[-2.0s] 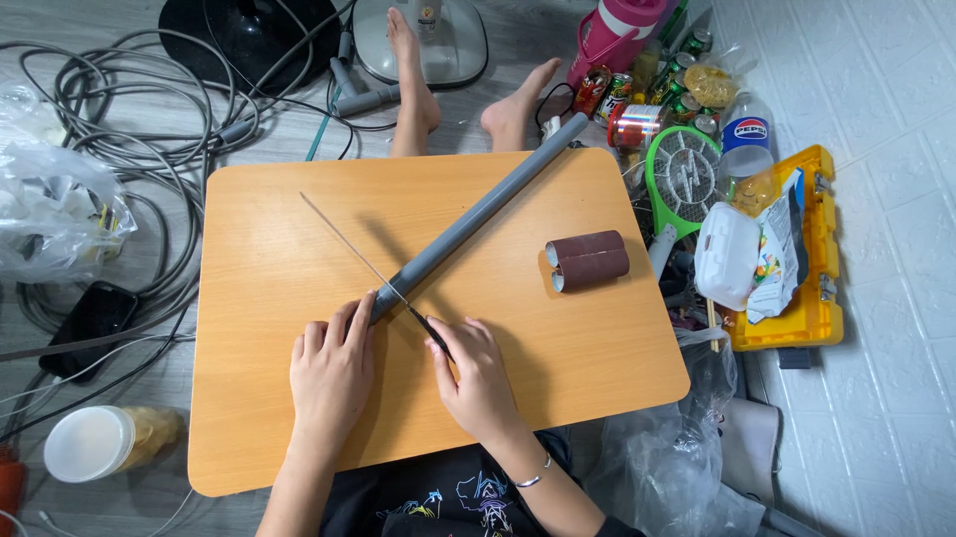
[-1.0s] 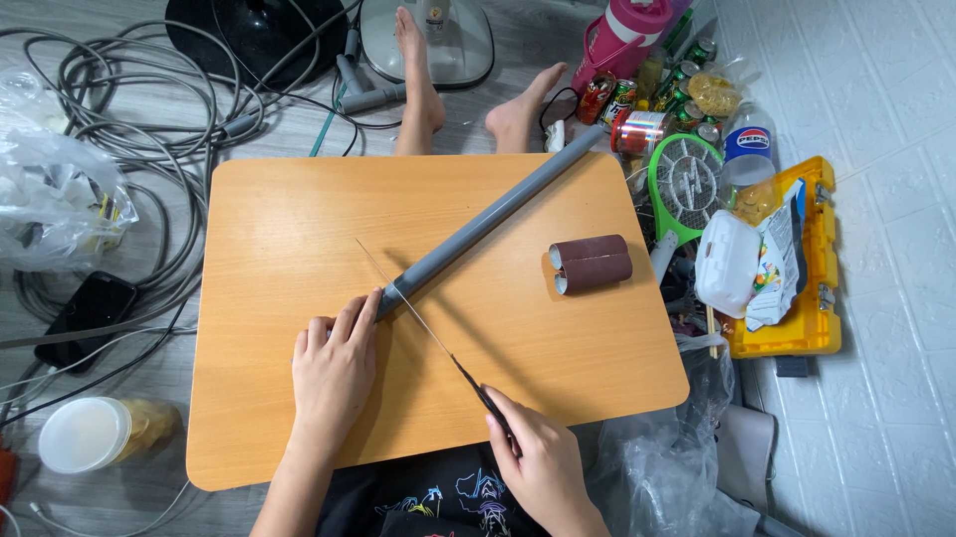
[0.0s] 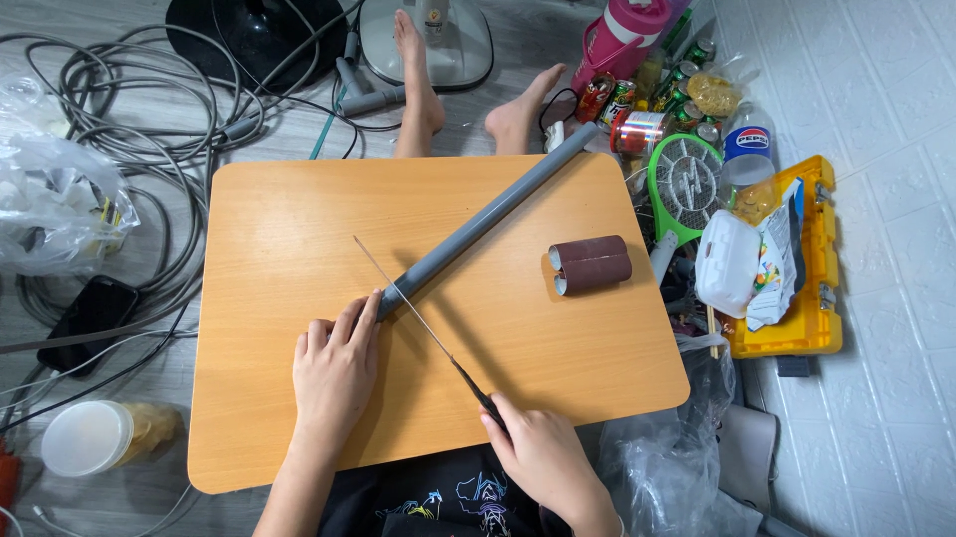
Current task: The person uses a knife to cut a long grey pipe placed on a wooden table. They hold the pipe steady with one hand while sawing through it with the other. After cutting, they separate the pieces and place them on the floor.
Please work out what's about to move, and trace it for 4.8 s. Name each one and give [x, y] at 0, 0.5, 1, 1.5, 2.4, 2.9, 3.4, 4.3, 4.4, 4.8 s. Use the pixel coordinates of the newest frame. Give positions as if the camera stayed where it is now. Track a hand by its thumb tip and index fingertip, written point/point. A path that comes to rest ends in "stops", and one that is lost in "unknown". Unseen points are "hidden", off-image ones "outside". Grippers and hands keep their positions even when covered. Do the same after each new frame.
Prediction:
long grey pipe: [457, 243] [458, 243] [458, 245] [457, 242] [472, 255] [470, 255] [481, 266] [509, 274] stops
black-handled saw knife: [436, 339] [385, 276] [423, 332] [399, 291] [417, 305] stops
small wooden table: [433, 315] [433, 315] [433, 315] [433, 315] [433, 315] [432, 316] [439, 327] [464, 337] [463, 336] [482, 319]
left hand: [371, 326]/[374, 294] [370, 329]/[375, 294] [368, 330]/[373, 294] [366, 331]/[374, 296] [374, 351]/[386, 299] [394, 351]/[390, 306] [402, 361]/[401, 314] [430, 369]/[428, 323] [428, 369]/[427, 321] [420, 366]/[420, 320]
right hand: [486, 418]/[494, 420] [430, 355]/[441, 360] [469, 416]/[483, 430] [433, 372]/[462, 394] [473, 378]/[481, 332] [664, 306]/[653, 337] [669, 333]/[663, 361] [698, 345]/[687, 382] [699, 347]/[688, 382] [552, 390]/[555, 373]

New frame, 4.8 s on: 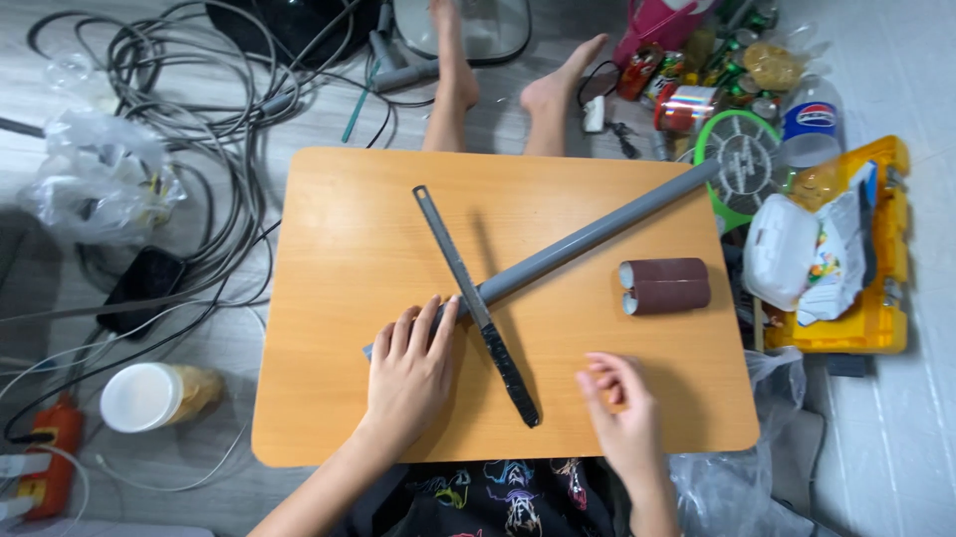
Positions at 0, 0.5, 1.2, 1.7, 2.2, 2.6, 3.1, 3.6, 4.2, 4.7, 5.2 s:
long grey pipe: [545, 261] [560, 244] [505, 184] [484, 169] stops
black-handled saw knife: [476, 306] [499, 283] [439, 207] [439, 244] [464, 230] [436, 240] [433, 245] [430, 248] [448, 276] [439, 270] [441, 265]
left hand: [451, 346]/[453, 300] [445, 311]/[443, 287] [399, 249]/[388, 225] [391, 248]/[377, 227] [396, 250]/[382, 229] [397, 250]/[383, 228] [395, 251]/[381, 228] [399, 251]/[385, 229] [401, 253]/[387, 234] [392, 250]/[381, 231] [391, 249]/[381, 230]
right hand: [584, 378]/[588, 360] [537, 356]/[540, 356] [494, 267]/[488, 254] [472, 304]/[471, 280] [489, 292]/[486, 282] [477, 302]/[472, 287] [475, 303]/[457, 299] [459, 297]/[447, 299] [472, 329]/[475, 349] [465, 324]/[465, 342] [470, 318]/[470, 339]

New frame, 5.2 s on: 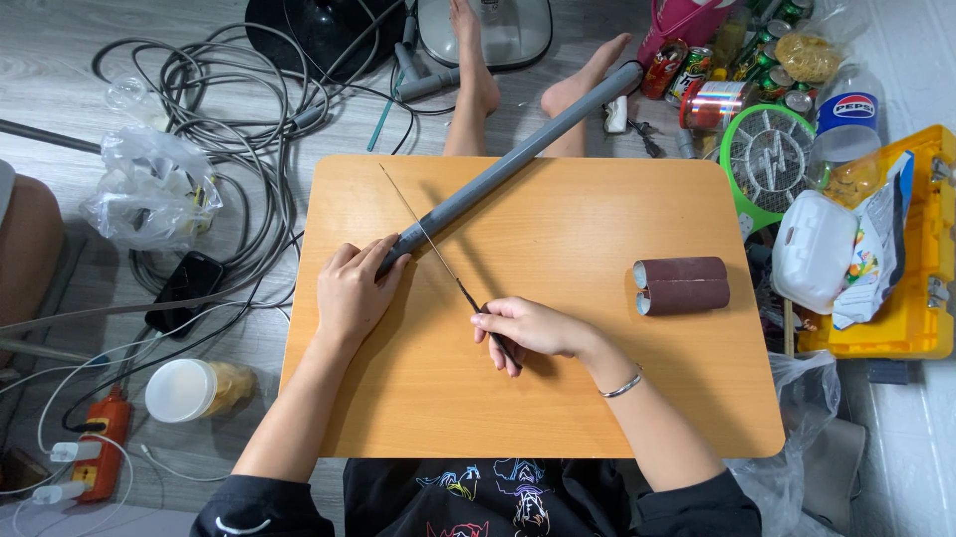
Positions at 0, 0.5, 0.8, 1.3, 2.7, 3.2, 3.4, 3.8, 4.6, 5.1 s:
long grey pipe: [496, 175] [509, 186] [511, 187] [500, 181] [534, 197] [534, 200] [537, 200] [523, 194] [506, 185] [505, 184]
black-handled saw knife: [450, 268] [453, 261] [460, 285] [456, 281] [468, 277] [465, 255] [467, 264] [473, 295] [462, 284] [463, 283]
left hand: [402, 254]/[392, 236] [413, 258]/[404, 240] [413, 258]/[404, 239] [406, 255]/[399, 237] [426, 262]/[420, 245] [431, 265]/[426, 247] [431, 264]/[426, 247] [422, 258]/[418, 240] [410, 257]/[408, 240] [417, 257]/[406, 236]
right hand: [478, 321]/[479, 341] [478, 311]/[478, 336] [476, 340]/[489, 375] [474, 334]/[489, 370] [486, 333]/[500, 369] [483, 292]/[490, 331] [478, 305]/[489, 343] [489, 354]/[512, 392] [482, 343]/[498, 382] [484, 339]/[489, 357]

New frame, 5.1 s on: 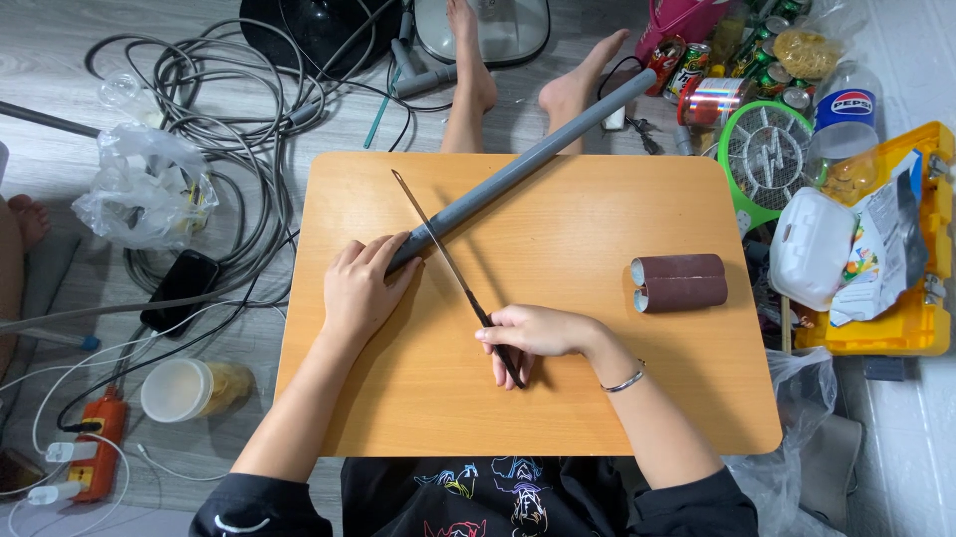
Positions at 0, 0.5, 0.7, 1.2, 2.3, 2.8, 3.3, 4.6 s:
long grey pipe: [502, 180] [476, 163] [494, 169] [518, 182] [513, 178] [474, 154] [481, 155] [485, 159]
black-handled saw knife: [460, 280] [449, 251] [455, 248] [470, 264] [466, 248] [411, 208] [443, 235] [433, 224]
right hand: [481, 337]/[486, 354] [490, 300]/[476, 312] [488, 295]/[493, 292] [494, 319]/[502, 324] [493, 292]/[506, 311] [443, 249]/[460, 251] [481, 287]/[502, 317] [459, 259]/[484, 276]

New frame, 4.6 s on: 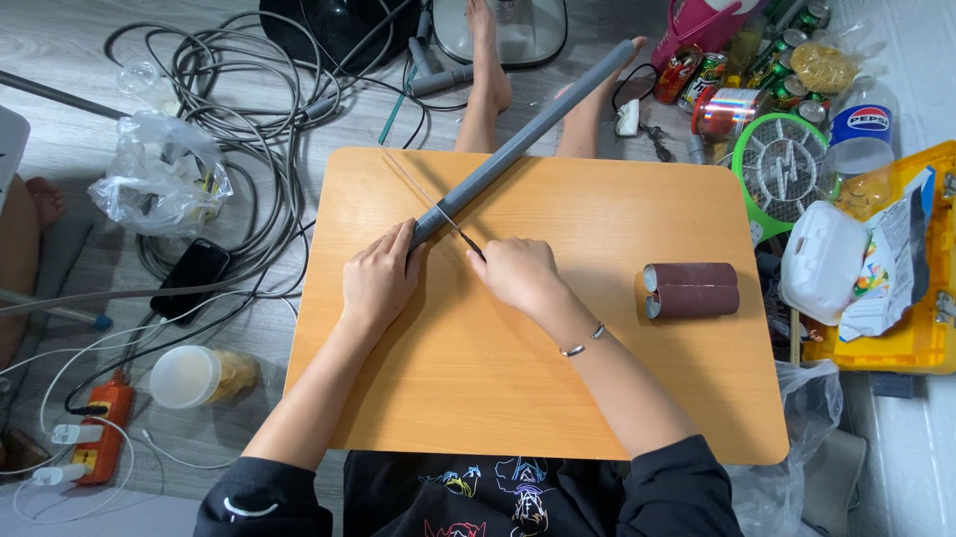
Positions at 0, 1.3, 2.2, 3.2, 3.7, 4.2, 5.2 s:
long grey pipe: [502, 158] [509, 164] [512, 163] [520, 172] stops
black-handled saw knife: [448, 221] [465, 240] [457, 225] [466, 231] [467, 239] [459, 224] [468, 234]
right hand: [472, 256]/[496, 275] [494, 287]/[508, 302] [481, 275]/[499, 268] [475, 266]/[502, 265] [485, 276]/[502, 266] [469, 255]/[487, 244] [491, 274]/[503, 266]

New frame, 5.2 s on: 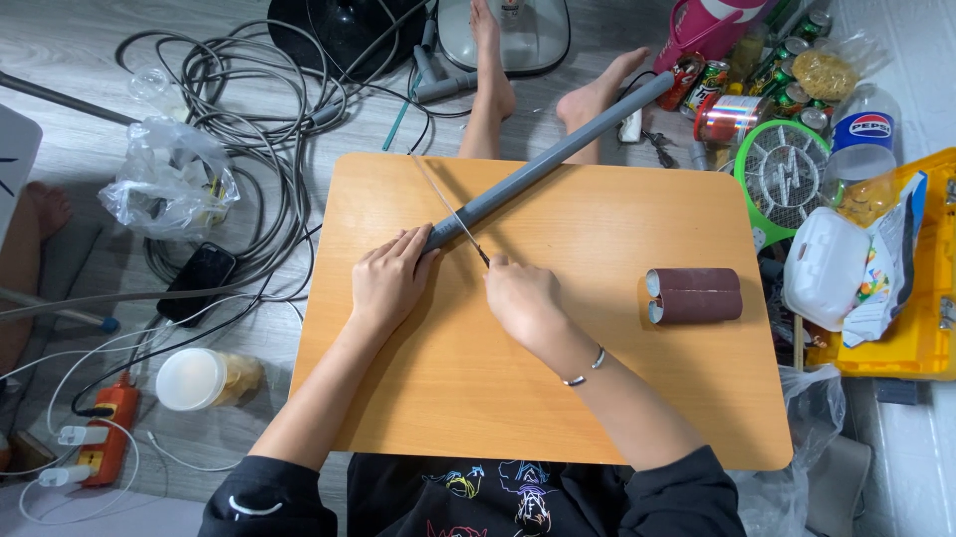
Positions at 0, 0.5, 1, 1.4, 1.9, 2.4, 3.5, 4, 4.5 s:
black-handled saw knife: [472, 239] [471, 251] [457, 219] [474, 246] [473, 246] [459, 226] [473, 253] [473, 246] [464, 245]
right hand: [494, 278]/[506, 271] [499, 295]/[507, 295] [474, 259]/[491, 268] [492, 277]/[507, 293] [489, 277]/[503, 304] [472, 261]/[489, 275] [484, 295]/[499, 316] [487, 278]/[505, 303] [477, 280]/[494, 294]

